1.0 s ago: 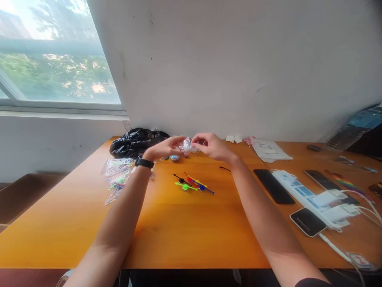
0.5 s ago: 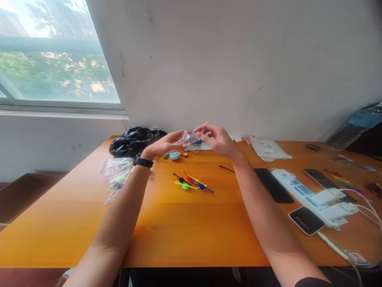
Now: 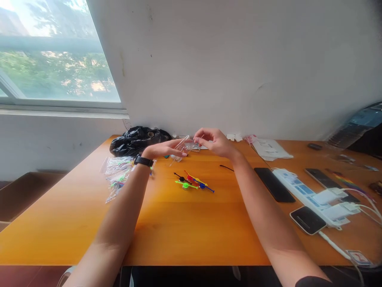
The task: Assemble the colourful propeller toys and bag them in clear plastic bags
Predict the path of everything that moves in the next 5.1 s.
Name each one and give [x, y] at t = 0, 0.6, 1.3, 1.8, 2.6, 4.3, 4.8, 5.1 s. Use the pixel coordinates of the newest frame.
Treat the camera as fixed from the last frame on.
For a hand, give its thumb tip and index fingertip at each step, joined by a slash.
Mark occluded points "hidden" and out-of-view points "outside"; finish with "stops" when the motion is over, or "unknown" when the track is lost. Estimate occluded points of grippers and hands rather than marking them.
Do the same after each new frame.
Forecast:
yellow plastic toy piece: [191, 178] [191, 178] [198, 162] [197, 138] [187, 152] [181, 151] [182, 156] [183, 160]
blue plastic toy piece: [202, 186] [202, 186] [202, 186] [202, 186] [202, 186] [207, 140] [191, 148] [188, 153]
left hand: [186, 156]/[196, 142] [180, 153]/[185, 142] [179, 151]/[185, 143] [181, 149]/[188, 144] [181, 140]/[193, 143] [180, 147]/[188, 146] [188, 154]/[195, 155] [191, 155]/[194, 158]
right hand: [195, 140]/[195, 142] [198, 173]/[199, 170] [196, 160]/[199, 161] [202, 134]/[201, 136] [195, 144]/[194, 146] [209, 141]/[212, 144] [200, 144]/[196, 147] [197, 148]/[196, 155]

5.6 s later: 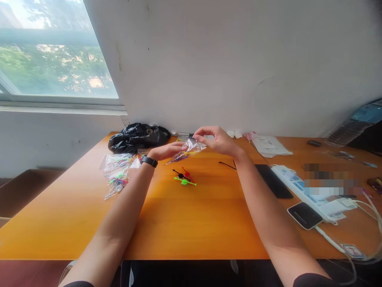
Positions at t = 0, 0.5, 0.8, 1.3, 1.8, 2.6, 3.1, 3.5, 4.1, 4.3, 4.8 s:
clear plastic zip bag: [189, 149] [174, 138] [176, 143] [181, 141] [191, 146] [191, 147] [188, 144] [178, 133] [183, 138] [185, 140] [186, 145]
yellow plastic toy piece: [184, 154] [174, 139] [176, 139] [183, 140] [190, 148] [193, 149] [186, 145] [181, 142] [176, 138] [176, 139] [179, 143]
blue plastic toy piece: [178, 156] [173, 144] [175, 144] [177, 147] [184, 153] hidden hidden hidden [177, 148] [176, 149] hidden
red plastic toy piece: [187, 174] [187, 174] [186, 174] [207, 125] [206, 123] [189, 149] [185, 148] [183, 147] [181, 145] hidden hidden
left hand: [187, 148]/[192, 150] [172, 126]/[179, 136] [170, 125]/[180, 133] [178, 137]/[188, 134] [186, 150]/[197, 143] [191, 154]/[196, 150] [187, 148]/[192, 148] [180, 137]/[178, 136] [184, 139]/[184, 143] [185, 142]/[184, 144] [186, 150]/[185, 153]
right hand: [196, 136]/[196, 140] [192, 175]/[199, 174] [189, 181]/[195, 179] [211, 127]/[212, 130] [212, 121]/[212, 126] [198, 137]/[195, 144] [201, 132]/[200, 131] [189, 176]/[193, 170] [183, 187]/[190, 181] [187, 188]/[189, 182] [187, 184]/[188, 182]

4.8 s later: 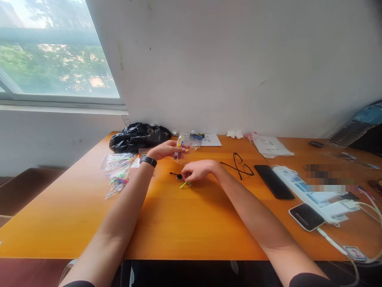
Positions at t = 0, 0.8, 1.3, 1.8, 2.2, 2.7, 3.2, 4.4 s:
clear plastic zip bag: [186, 145] [190, 151] [192, 150] [192, 150] [193, 148] [192, 147] [192, 147] [193, 139]
yellow plastic toy piece: [180, 143] [185, 148] [188, 147] [186, 149] [187, 149] [187, 147] [187, 147] [187, 140]
green plastic toy piece: [187, 183] [200, 139] [198, 139] [198, 139] [201, 144] stops
left hand: [187, 150]/[186, 153] [192, 155]/[192, 155] [194, 155]/[193, 155] [194, 156]/[194, 154] [193, 155]/[196, 153] [193, 154]/[194, 152] [193, 154]/[194, 153] [193, 157]/[198, 151]
right hand: [187, 184]/[189, 182] [204, 135]/[200, 138] [202, 135]/[198, 139] [202, 133]/[199, 136] [201, 133]/[197, 133] [201, 133]/[199, 134] [203, 137]/[200, 139] [203, 131]/[201, 132]

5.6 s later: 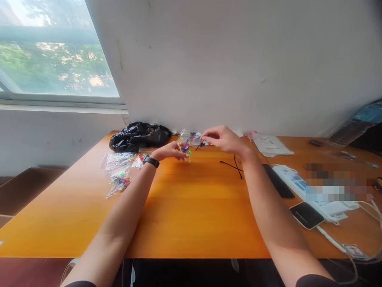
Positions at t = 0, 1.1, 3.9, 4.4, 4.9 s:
clear plastic zip bag: [188, 145] [190, 150] [195, 144] [200, 139] [198, 145]
blue plastic toy piece: [186, 146] hidden hidden [200, 144] [196, 150]
red plastic toy piece: [184, 149] [192, 151] [192, 148] [196, 147] [200, 146]
green plastic toy piece: [187, 151] [195, 156] [196, 152] [207, 147] [203, 152]
left hand: [190, 157]/[189, 154] [194, 162]/[192, 159] [195, 142]/[194, 142] [200, 131]/[201, 136] [196, 135]/[192, 138]

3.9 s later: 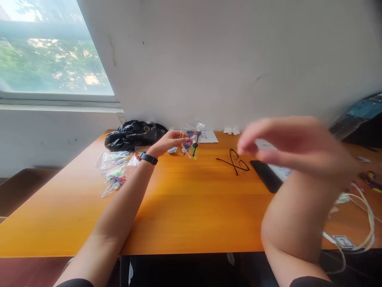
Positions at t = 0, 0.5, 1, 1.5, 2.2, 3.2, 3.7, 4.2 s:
white plastic toy piece: hidden [194, 145] [190, 150] [191, 155] [194, 154] [191, 153] [192, 152] [192, 146]
blue plastic toy piece: hidden [195, 141] [192, 146] [193, 152] [196, 152] [194, 149] [193, 146] [191, 134]
red plastic toy piece: [188, 145] [191, 144] [195, 142] [195, 147] [197, 147] [196, 145] [196, 142] [196, 137]
green plastic toy piece: [192, 149] [202, 144] [198, 149] [200, 153] [203, 152] [200, 150] [201, 147] [200, 141]
black plastic toy piece: [195, 145] [204, 139] [201, 145] [201, 148] [203, 147] [202, 148] [203, 144] [202, 140]
left hand: [191, 139]/[190, 139] [194, 127]/[196, 133] [190, 131]/[188, 135] [187, 132]/[185, 132] [188, 133]/[189, 134] [190, 131]/[189, 131] stops

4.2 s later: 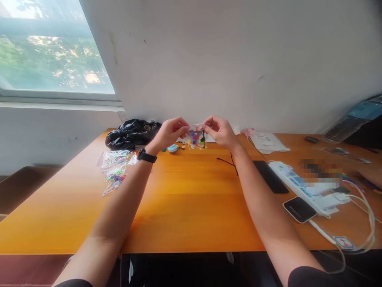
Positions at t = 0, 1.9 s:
clear plastic zip bag: [195, 137] [138, 146]
left hand: [190, 128]/[188, 130] [142, 142]/[137, 145]
right hand: [201, 126]/[203, 128] [207, 170]/[201, 164]

